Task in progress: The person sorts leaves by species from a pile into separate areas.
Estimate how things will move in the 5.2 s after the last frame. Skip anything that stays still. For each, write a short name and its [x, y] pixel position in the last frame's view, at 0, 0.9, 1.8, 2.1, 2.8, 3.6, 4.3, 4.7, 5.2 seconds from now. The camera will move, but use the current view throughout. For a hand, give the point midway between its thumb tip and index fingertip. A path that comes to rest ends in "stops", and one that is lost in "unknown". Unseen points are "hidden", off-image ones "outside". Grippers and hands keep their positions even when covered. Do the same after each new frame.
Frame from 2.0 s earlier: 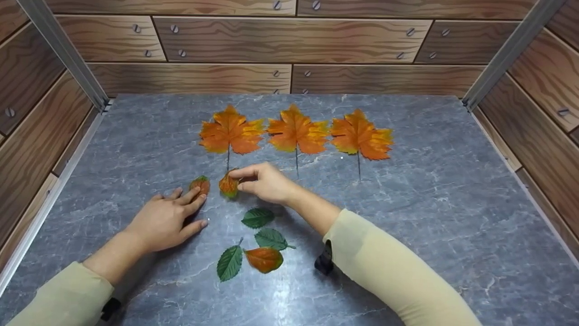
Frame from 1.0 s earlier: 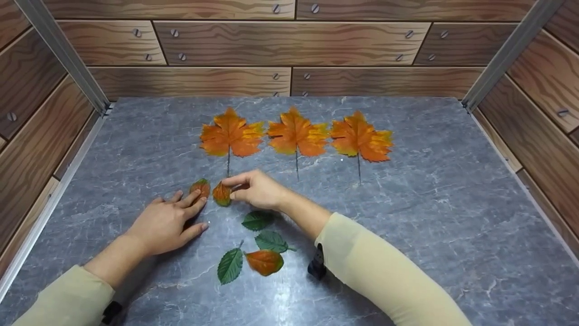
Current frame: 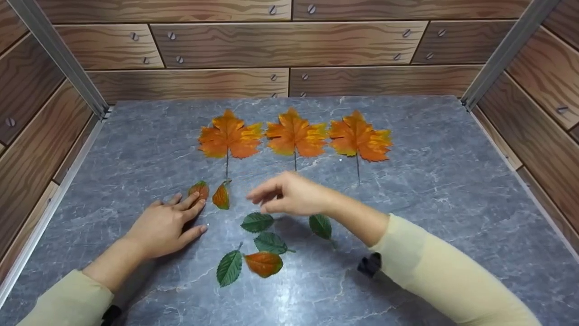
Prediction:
small orange leaf: [264, 264] [263, 265] [264, 266] [263, 258] [253, 217] [245, 185] [245, 187] [244, 189] [242, 191]
right hand: [263, 209] [272, 263] [272, 264] [270, 255] [263, 216] [258, 185] [257, 186] stops

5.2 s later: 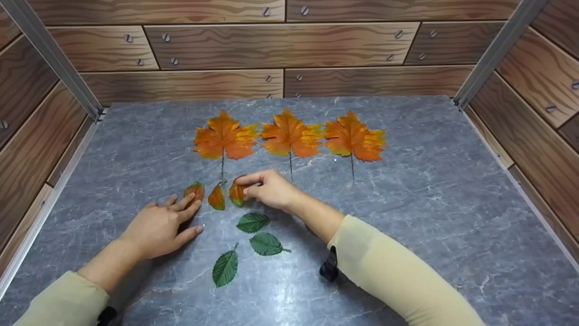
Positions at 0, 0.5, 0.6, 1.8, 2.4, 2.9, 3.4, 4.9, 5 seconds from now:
green leaf: [313, 223] [313, 223] [313, 223] [313, 223] [313, 223] [314, 223] [312, 222] [374, 183] [375, 183]
right hand: [250, 190] [250, 193] [251, 193] [298, 183] [318, 206] [318, 216] [316, 220] [382, 187] [383, 187]

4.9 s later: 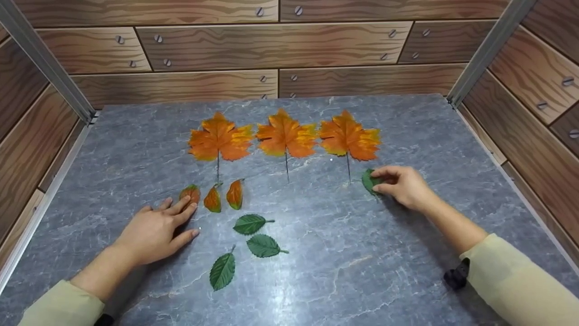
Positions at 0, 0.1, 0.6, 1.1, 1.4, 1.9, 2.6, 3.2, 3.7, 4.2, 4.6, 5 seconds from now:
green leaf: [223, 271] [223, 271] [223, 271] [223, 271] [223, 271] [223, 271] [223, 271] [224, 270] [229, 263] [245, 224] [290, 192] [315, 181]
left hand: [210, 221] [210, 221] [210, 220] [209, 220] [209, 219] [213, 213] [232, 245] [230, 276] [229, 268] [249, 226] [295, 186] [319, 175]
right hand: [378, 186] [379, 186] [383, 192] [382, 202] stops

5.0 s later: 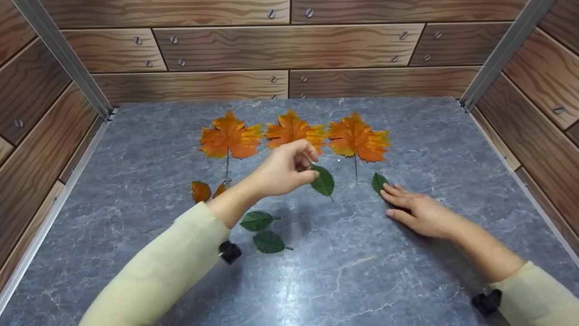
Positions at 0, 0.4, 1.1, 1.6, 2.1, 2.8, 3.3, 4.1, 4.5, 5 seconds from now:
green leaf: [321, 180] [341, 182] [356, 181] [357, 187] stops
left hand: [325, 174] [345, 176] [359, 178] [362, 182] [359, 176] [317, 186] [281, 222] [260, 221] stops

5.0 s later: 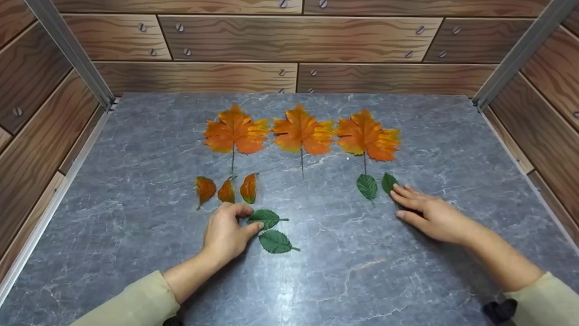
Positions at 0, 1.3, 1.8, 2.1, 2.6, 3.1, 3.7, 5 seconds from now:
green leaf: [264, 219] [266, 218] [269, 182] [297, 173] [320, 161] [336, 168] [347, 186] [341, 186]
left hand: [268, 223] [269, 223] [280, 184] [297, 171] [326, 156] [342, 163] [353, 183] [341, 173]

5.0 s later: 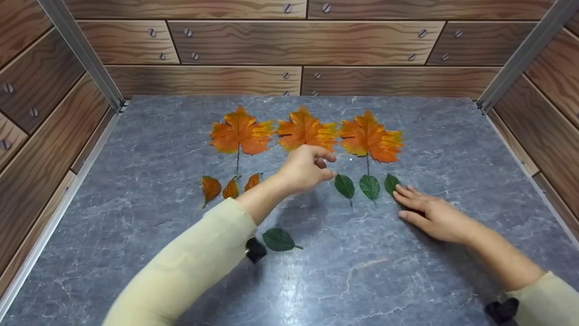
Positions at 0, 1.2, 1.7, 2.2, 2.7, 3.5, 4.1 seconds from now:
green leaf: [279, 239] [279, 239] [279, 239] [277, 239] [278, 239] [280, 225] [295, 189]
left hand: [344, 173] [281, 228] [284, 238] [283, 240] [282, 243] [285, 229] [304, 195]

